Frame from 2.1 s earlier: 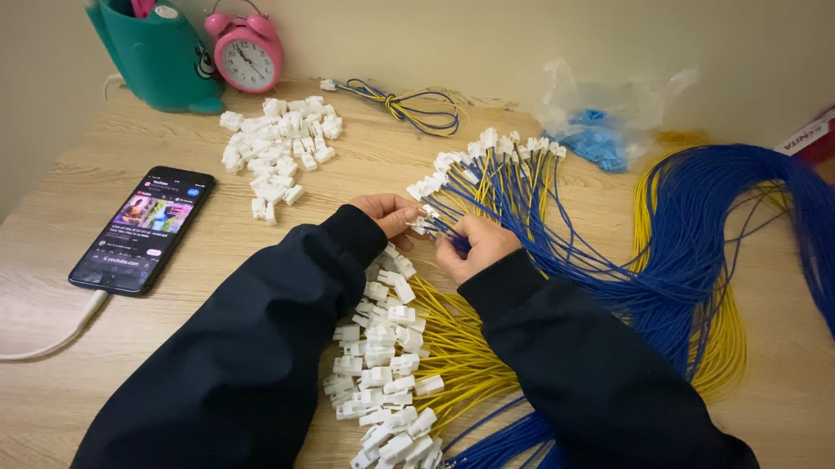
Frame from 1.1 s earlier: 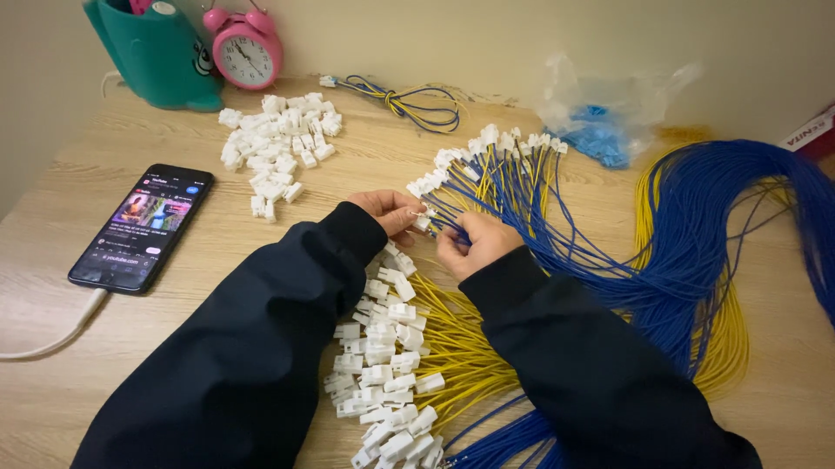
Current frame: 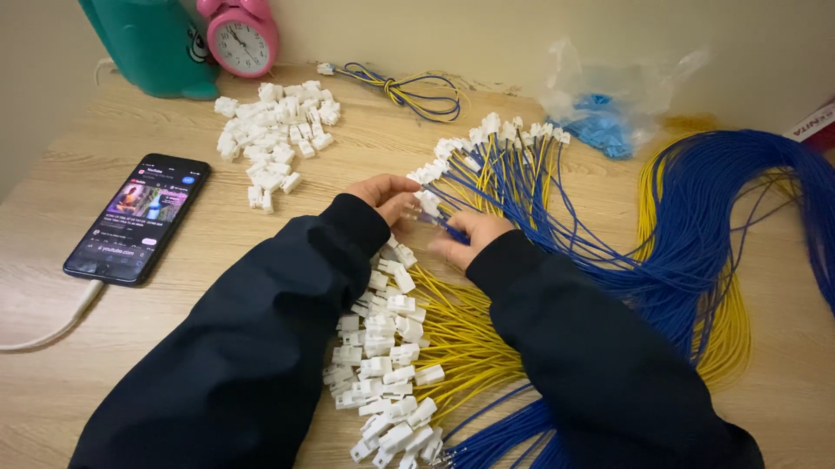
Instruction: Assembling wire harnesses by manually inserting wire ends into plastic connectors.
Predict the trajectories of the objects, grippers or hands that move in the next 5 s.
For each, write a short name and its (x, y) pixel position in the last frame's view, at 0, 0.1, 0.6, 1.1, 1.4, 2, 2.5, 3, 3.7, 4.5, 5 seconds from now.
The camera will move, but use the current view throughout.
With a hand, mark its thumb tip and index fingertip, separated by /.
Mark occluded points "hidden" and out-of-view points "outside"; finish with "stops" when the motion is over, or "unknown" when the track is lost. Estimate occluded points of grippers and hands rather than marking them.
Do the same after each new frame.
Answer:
small bunch of blue wires: (451, 232) (453, 238) (465, 226) (468, 219) (464, 220) (451, 210) (449, 214) (464, 211) stops
left hand: (415, 199)/(417, 189) (412, 195)/(417, 184) (405, 189)/(410, 184) (409, 195)/(411, 183) (415, 191)/(412, 175) (429, 204)/(429, 195) (430, 209)/(430, 202) (417, 198)/(424, 197) (417, 194)/(422, 195) (422, 197)/(422, 195) (424, 201)/(421, 199)
right hand: (432, 247)/(446, 234) (429, 259)/(445, 243) (449, 235)/(453, 234) (457, 224)/(452, 226) (453, 232)/(452, 233) (453, 216)/(454, 213) (452, 212)/(455, 207) (456, 220)/(458, 217) (449, 228)/(459, 226) stops

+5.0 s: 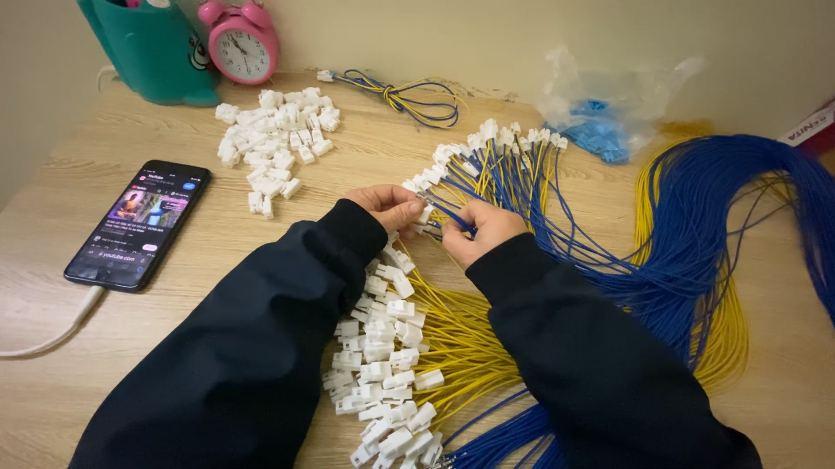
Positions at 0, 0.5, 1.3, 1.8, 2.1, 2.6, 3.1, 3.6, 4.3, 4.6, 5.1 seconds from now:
bundle of blue and yellow wires with connectors: (501, 172) (501, 172) (501, 172) (539, 162) (560, 162) (535, 166) stops
small bunch of blue wires: (459, 221) (454, 220) (443, 207) (495, 182) (502, 175) (450, 202) (454, 200) (454, 193) (451, 213) (453, 208) (450, 235)
white connector on yellow wire: (425, 212) (424, 215) (427, 224) (475, 188) (489, 177) (450, 189) stops
left hand: (422, 206)/(419, 204) (422, 209)/(418, 206) (428, 211)/(425, 203) (406, 226)/(428, 194) (407, 207)/(417, 183) (433, 203)/(431, 192) (432, 197)/(430, 197) (431, 195)/(429, 194) (412, 201)/(421, 175) (417, 195)/(422, 174) (400, 198)/(422, 180)
right hand: (447, 229)/(455, 227) (441, 225)/(448, 222) (440, 215)/(442, 208) (488, 190)/(492, 191) (497, 180)/(501, 184) (461, 207)/(457, 205) (454, 208)/(457, 200) (453, 197)/(456, 196) (449, 223)/(453, 225) (452, 217)/(454, 222) (447, 254)/(451, 247)

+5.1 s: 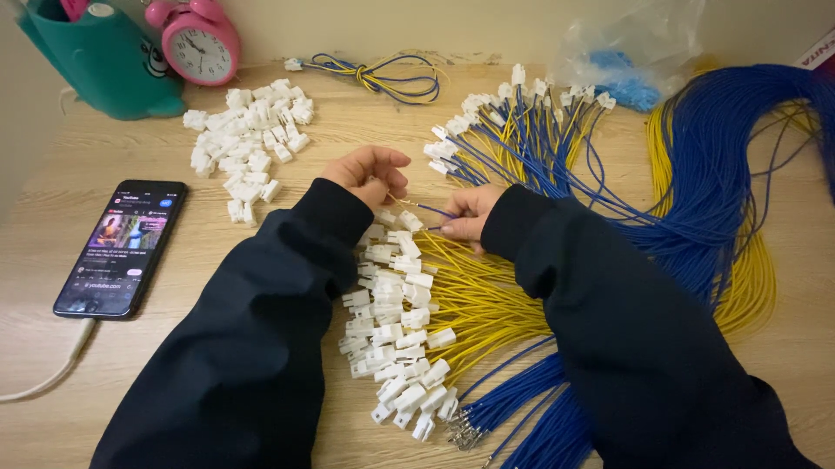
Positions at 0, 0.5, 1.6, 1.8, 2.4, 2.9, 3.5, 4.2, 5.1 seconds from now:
small bunch of blue wires: (442, 214) (449, 194) (462, 186) (469, 175) (467, 168) (459, 163) (466, 174) (453, 181) (447, 187)
white connector on yellow wire: (410, 220) (410, 220) (421, 208) (423, 205) (427, 188) (422, 188) (418, 184) (419, 184) (425, 188)
left hand: (385, 183)/(404, 160) (394, 173)/(421, 163) (425, 201)/(427, 173) (415, 205)/(424, 175) (423, 191)/(430, 180) (422, 186)/(424, 173) (417, 187)/(420, 173) (418, 185)/(421, 175) (423, 187)/(427, 175)
right hand: (441, 235)/(445, 227) (445, 216)/(451, 210) (458, 205)/(462, 195) (461, 189)/(463, 182) (460, 184)/(465, 177) (454, 176)/(462, 175) (461, 184)/(465, 182) (449, 190)/(456, 188) (438, 195)/(444, 195)

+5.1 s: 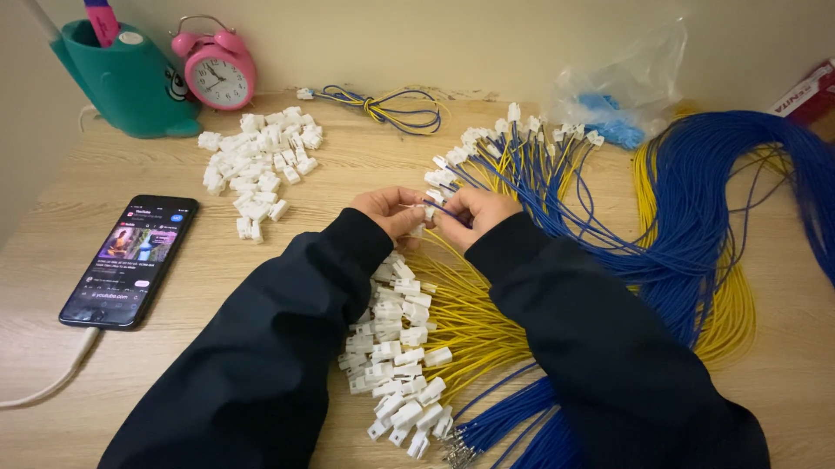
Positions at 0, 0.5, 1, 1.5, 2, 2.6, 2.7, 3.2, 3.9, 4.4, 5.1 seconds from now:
small bunch of blue wires: (449, 212) (455, 181) (446, 212) (447, 210) (457, 195) (458, 194) (455, 188) (443, 201) (445, 199) (442, 204) hidden
white connector on yellow wire: hidden hidden hidden hidden (431, 199) (414, 197) (414, 196) (417, 197) (419, 195) (423, 197) (430, 207)
left hand: (426, 212)/(430, 201) (417, 209)/(422, 190) (417, 214)/(423, 191) (421, 206)/(430, 181) (425, 201)/(431, 178) (410, 198)/(414, 188) (411, 199)/(414, 188) (411, 194)/(413, 180) (412, 192)/(414, 185) (415, 193)/(416, 186) (424, 205)/(425, 196)
right hand: (440, 220)/(446, 220) (453, 186)/(450, 182) (448, 217)/(449, 214) (444, 222)/(448, 223) (455, 209)/(460, 207) (456, 205)/(456, 204) (459, 188)/(459, 190) (451, 208)/(451, 202) (456, 201)/(458, 203) (446, 207)/(457, 214) (437, 215)/(450, 224)

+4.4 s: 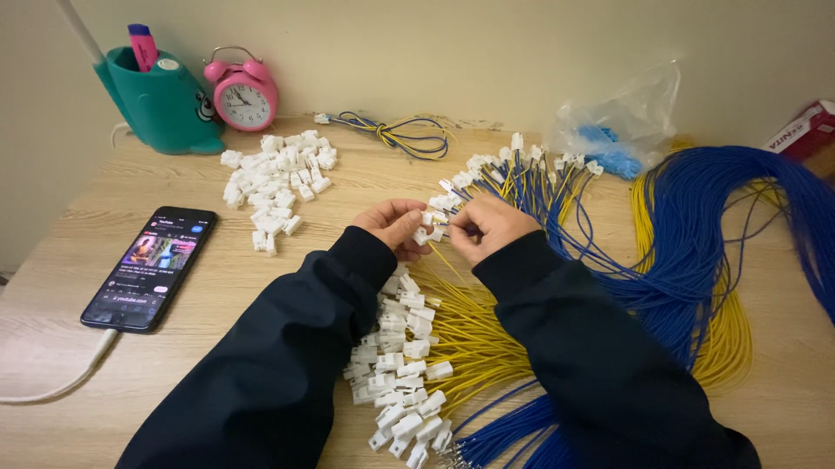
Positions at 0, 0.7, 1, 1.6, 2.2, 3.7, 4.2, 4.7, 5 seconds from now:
thick bunch of blue wires: hidden hidden hidden hidden hidden (537, 406) (476, 211) (465, 220) (467, 215)
left hand: (420, 213)/(421, 207) (429, 225)/(430, 216) (423, 225)/(419, 204) (420, 230)/(418, 213) (418, 227)/(416, 216) (424, 227)/(424, 221) (426, 228)/(427, 218) (433, 225)/(431, 222) (426, 228)/(427, 222)
right hand: (449, 227)/(459, 234) (440, 234)/(453, 243) (447, 254)/(464, 216) (468, 240)/(490, 237) (511, 211)/(541, 213) (538, 423)/(523, 400) (474, 224)/(481, 224) (454, 235)/(463, 234) (457, 228)/(469, 236)

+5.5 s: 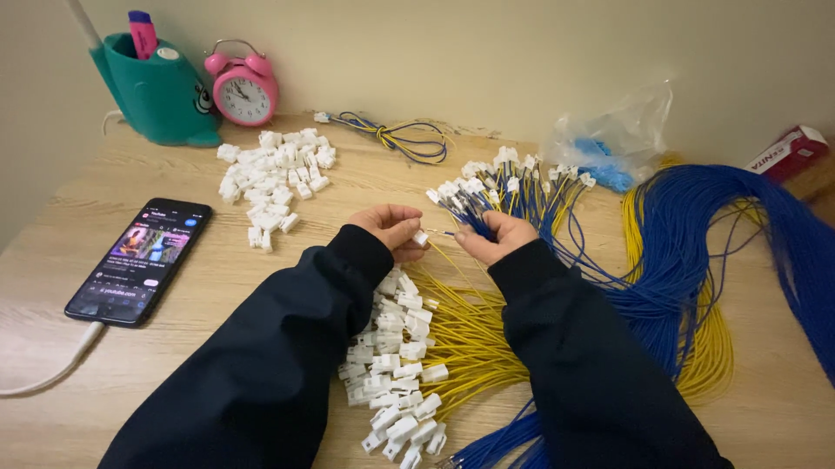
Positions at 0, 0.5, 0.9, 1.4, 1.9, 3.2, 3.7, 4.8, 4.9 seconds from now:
thick bunch of blue wires: (479, 227) (474, 237) (472, 240) (466, 243) (465, 244) (481, 216) (465, 211) (485, 227) (482, 230)
white connector on yellow wire: hidden hidden hidden hidden hidden hidden (410, 245) (423, 225) (424, 225)
left hand: (420, 224)/(419, 216) (421, 223)/(419, 216) (421, 223)/(417, 218) (423, 220)/(418, 216) (429, 223)/(423, 219) (396, 238)/(399, 226) (401, 218)/(410, 205) (420, 222)/(429, 212) (421, 221)/(426, 209)
right hand: (460, 238)/(468, 236) (455, 249)/(461, 243) (456, 245)/(462, 244) (450, 249)/(463, 249) (447, 250)/(459, 248) (465, 226)/(472, 224) (463, 219)/(464, 227) (458, 232)/(466, 228) (456, 236)/(463, 232)

